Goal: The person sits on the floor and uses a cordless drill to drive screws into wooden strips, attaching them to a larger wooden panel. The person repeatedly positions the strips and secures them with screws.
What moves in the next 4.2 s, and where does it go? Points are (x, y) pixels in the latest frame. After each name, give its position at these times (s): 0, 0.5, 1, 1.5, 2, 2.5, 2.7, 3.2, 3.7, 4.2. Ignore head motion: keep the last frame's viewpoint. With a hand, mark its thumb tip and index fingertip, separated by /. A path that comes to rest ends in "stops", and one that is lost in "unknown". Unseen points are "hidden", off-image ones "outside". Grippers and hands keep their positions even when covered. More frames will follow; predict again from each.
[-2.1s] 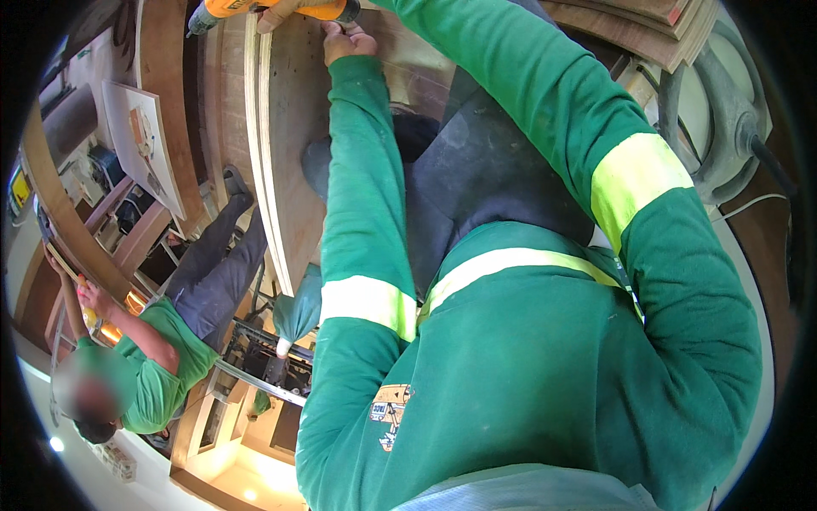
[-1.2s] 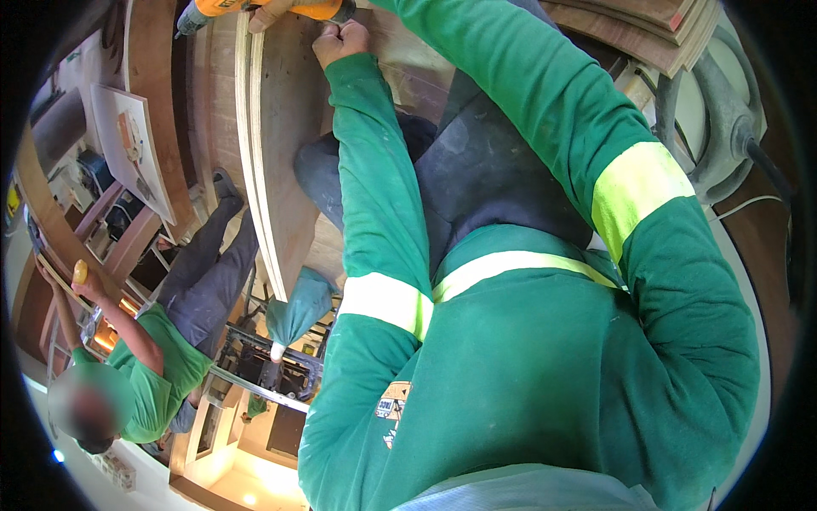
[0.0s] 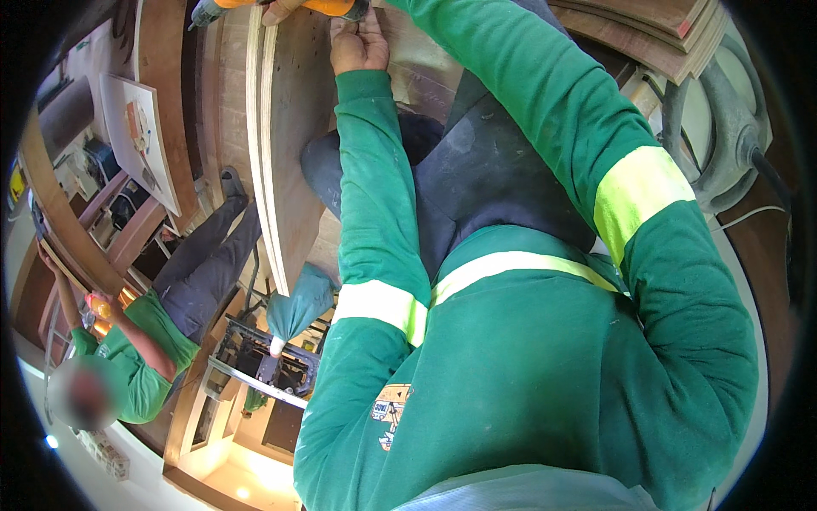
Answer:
orange cordless drill: (253, 3) (330, 16) (334, 17) (332, 14) (259, 3) (342, 11) (303, 0) (319, 4) (357, 14) (423, 42)
large plywood panel: (283, 134) (285, 141) (286, 142) (283, 143) (286, 186) (311, 112) (319, 107) (319, 110) (309, 112) (300, 119)
left hand: (334, 14)/outside (332, 35)/(335, 28) (322, 38)/(325, 34) (318, 35)/(323, 30) (333, 67)/(275, 67) (302, 61)/(251, 36) (296, 61)/(256, 30) (291, 68)/(260, 30) (291, 61)/(247, 26) (280, 62)/(242, 38)
right hand: (271, 21)/(251, 3) (275, 28)/(255, 8) (278, 29)/(254, 9) (281, 29)/(256, 6) (280, 24)/(255, 3) (288, 20)/outside (297, 28)/outside (292, 27)/outside (294, 5)/outside (388, 72)/(394, 65)

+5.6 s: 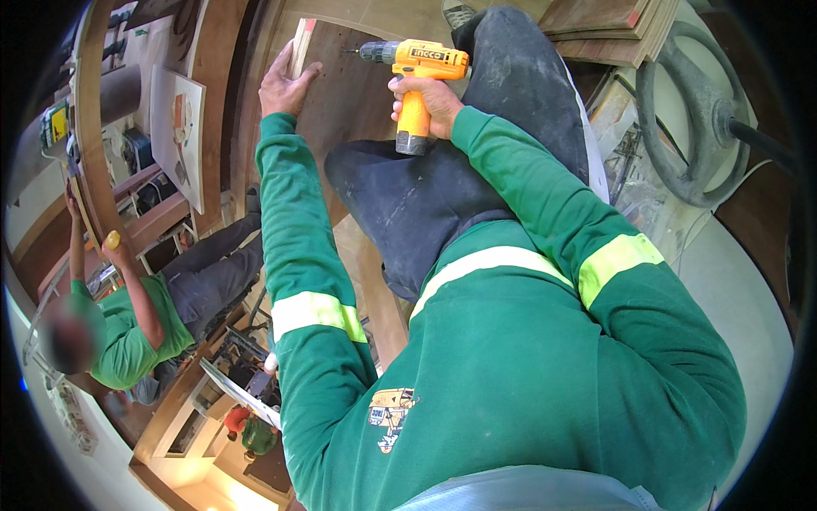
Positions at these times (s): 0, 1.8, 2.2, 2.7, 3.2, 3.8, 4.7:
orange cordless drill: (421, 64) (426, 64) (421, 65) (413, 66) (437, 41) (559, 37) (607, 167)
left hand: (320, 64)/(291, 41) (322, 64)/(293, 42) (323, 64)/(290, 42) (325, 63)/(293, 41) (319, 95)/(291, 70) (301, 236)/(275, 229) (289, 270)/(271, 271)
right hand: (392, 86)/(395, 83) (390, 89)/(397, 86) (387, 91)/(394, 88) (383, 93)/(387, 85) (406, 61)/(410, 56) (534, 42)/(539, 39) (627, 168)/(632, 148)

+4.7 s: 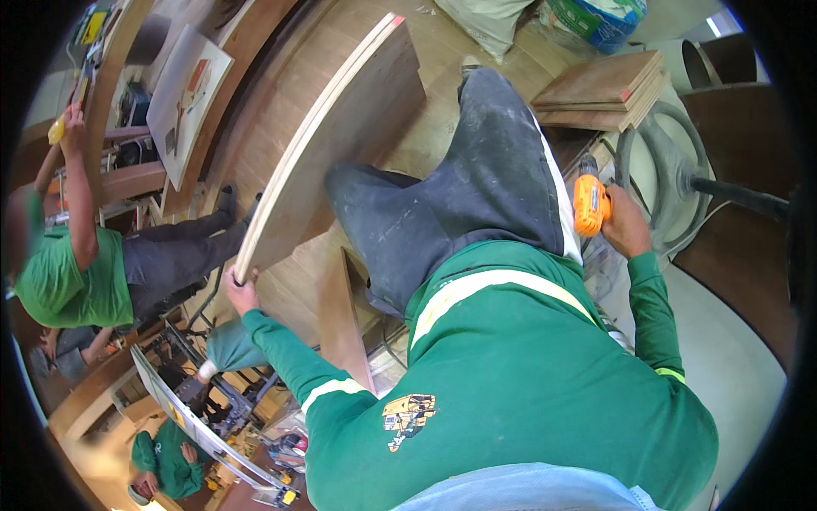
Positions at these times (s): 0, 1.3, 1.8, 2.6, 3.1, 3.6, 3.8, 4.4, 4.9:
orange cordless drill: (590, 204) (586, 239) stops
large plywood panel: (338, 128) (327, 69) (341, 90) (361, 102) (351, 118) (342, 123) (340, 117) (350, 106) (349, 103)
small plywood board: (342, 319) (342, 319) (342, 319) (342, 319) (342, 319) (342, 319) (337, 350) (310, 329) (280, 239)
left hand: (255, 267)/(235, 262) (266, 27)/(207, 14) (291, 157)/(273, 148) (315, 97)/(300, 90) (296, 147)/(271, 131) (327, 398)/(316, 411) (334, 400)/(340, 404) (288, 386)/(276, 382) (227, 275)/(227, 269)
right hand: (602, 213)/(608, 197) outside (250, 5)/outside outside (370, 3)/outside (318, 92)/(335, 61) (313, 85)/(331, 59) (305, 85)/(328, 60) (300, 84)/(321, 60)

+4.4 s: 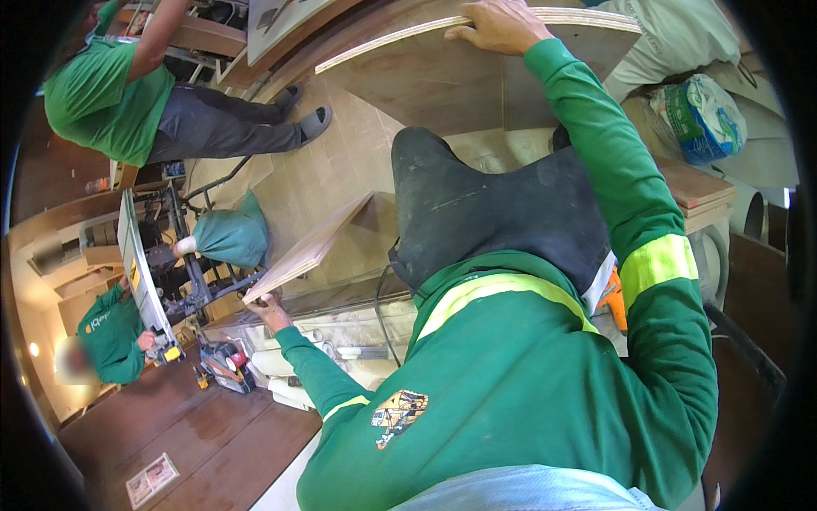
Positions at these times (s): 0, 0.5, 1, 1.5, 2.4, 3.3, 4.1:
large plywood panel: (479, 74) (477, 71) (505, 74) (509, 85) (497, 94) (516, 95) (509, 83)
small plywood board: (325, 249) (340, 155) (406, 94) (424, 91) (424, 103) (436, 115) (435, 111)
left hand: (265, 295)/(253, 286) (270, 159)/(270, 154) (313, 94)/(318, 97) (353, 83)/(340, 86) (354, 95)/(337, 90) (373, 123)/(346, 112) (371, 116)/(347, 104)
right hand: (453, 33)/(481, 26) (447, 29)/(473, 22) (435, 29)/(459, 15) (463, 62)/(467, 19) (468, 63)/(470, 22) (467, 120)/(487, 113) (474, 103)/(492, 97)

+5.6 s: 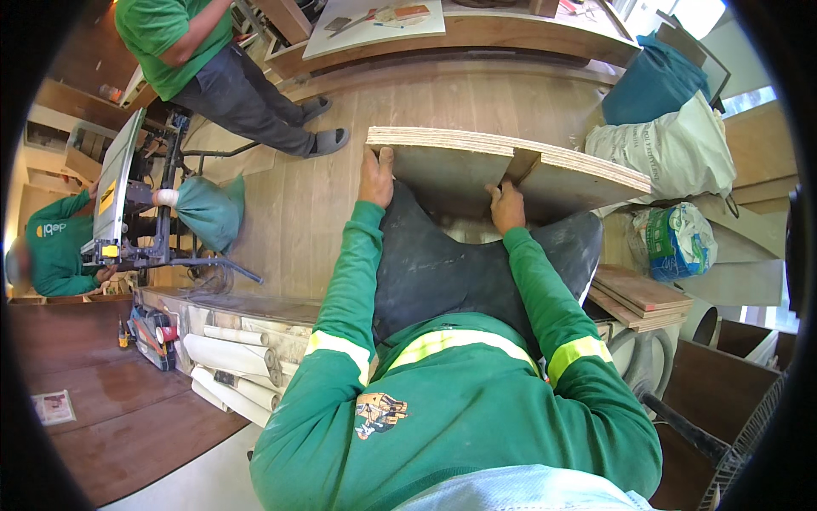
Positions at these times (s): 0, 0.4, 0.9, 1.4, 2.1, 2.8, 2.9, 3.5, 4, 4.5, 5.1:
large plywood panel: (521, 172) (521, 172) (522, 168) (516, 166) (522, 151) (526, 154) (526, 159) (541, 189) (539, 188) (521, 187) (521, 187)
small plywood board: (444, 176) (443, 174) (444, 171) (459, 167) (451, 154) (455, 155) (458, 160) (465, 187) (466, 196) (441, 193) (441, 193)
left hand: (388, 147)/(380, 140) (383, 145)/(380, 141) (391, 138)/(379, 113) (463, 147)/(449, 122) (444, 93)/(436, 80) (450, 98)/(440, 84) (450, 102)/(440, 91) (456, 167)/(447, 148) (455, 188)/(460, 150) (555, 334)/(584, 315) (511, 264)/(516, 260)
right hand: (490, 186)/(498, 185) (491, 185)/(497, 184) (488, 183)/(499, 185) (488, 183)/(500, 183) (631, 356)/(629, 361) (584, 370)/(585, 369) (585, 371)/(588, 370) (583, 363)/(588, 363) (595, 371)/(595, 372) (589, 340)/(583, 341) (550, 394)/(573, 375)

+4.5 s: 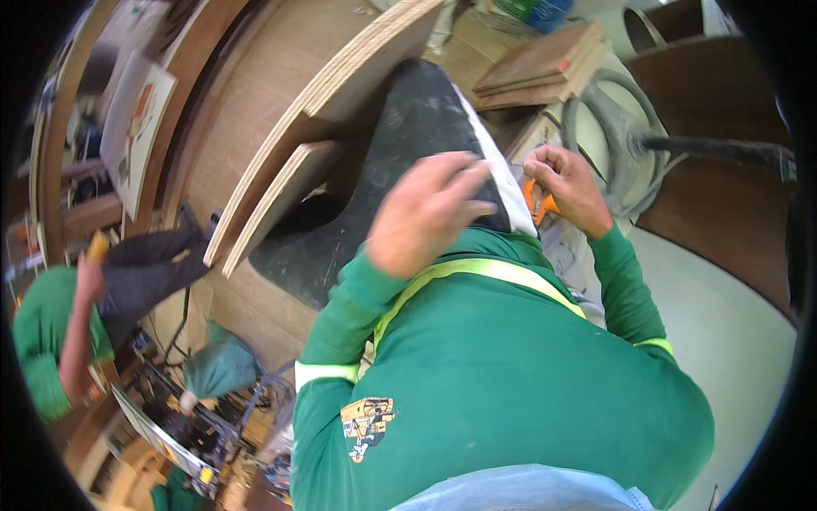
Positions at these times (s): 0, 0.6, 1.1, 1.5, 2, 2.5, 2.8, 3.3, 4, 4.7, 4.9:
orange cordless drill: (536, 201) (544, 196) (551, 190) (563, 186) (389, 221) (380, 229) (379, 229) (374, 236) (368, 242) (354, 237) (357, 241)
large plywood panel: (319, 115) (319, 115) (319, 115) (319, 115) (319, 115) (319, 115) (319, 115) (319, 115) (319, 115) (304, 122) (313, 122)
small plywood board: (283, 204) (283, 204) (278, 191) (283, 184) (282, 178) (284, 177) (283, 178) (278, 177) (279, 176) (273, 177) (282, 176)
dark screw: hidden hidden hidden hidden (293, 192) (295, 201) (293, 202) (289, 203) (287, 199) (267, 189) (275, 194)
left hand: (480, 210)/(486, 166) (376, 195)/(375, 188) (285, 191)/(281, 186) (274, 195)/(279, 185) (271, 198)/(279, 189) (270, 199)/(279, 191) (268, 198)/(279, 191) (267, 198)/(280, 191) (271, 196)/(285, 188) (254, 205)/(217, 175) (268, 200)/(228, 175)
right hand: (531, 164)/(528, 169) (558, 224)/(560, 190) (560, 211)/(561, 181) (552, 200)/(558, 170) (393, 217)/(375, 197) (380, 223)/(365, 204) (379, 224)/(364, 205) (375, 224)/(364, 211) (370, 226)/(363, 216) (360, 223)/(352, 211) (360, 224)/(352, 211)

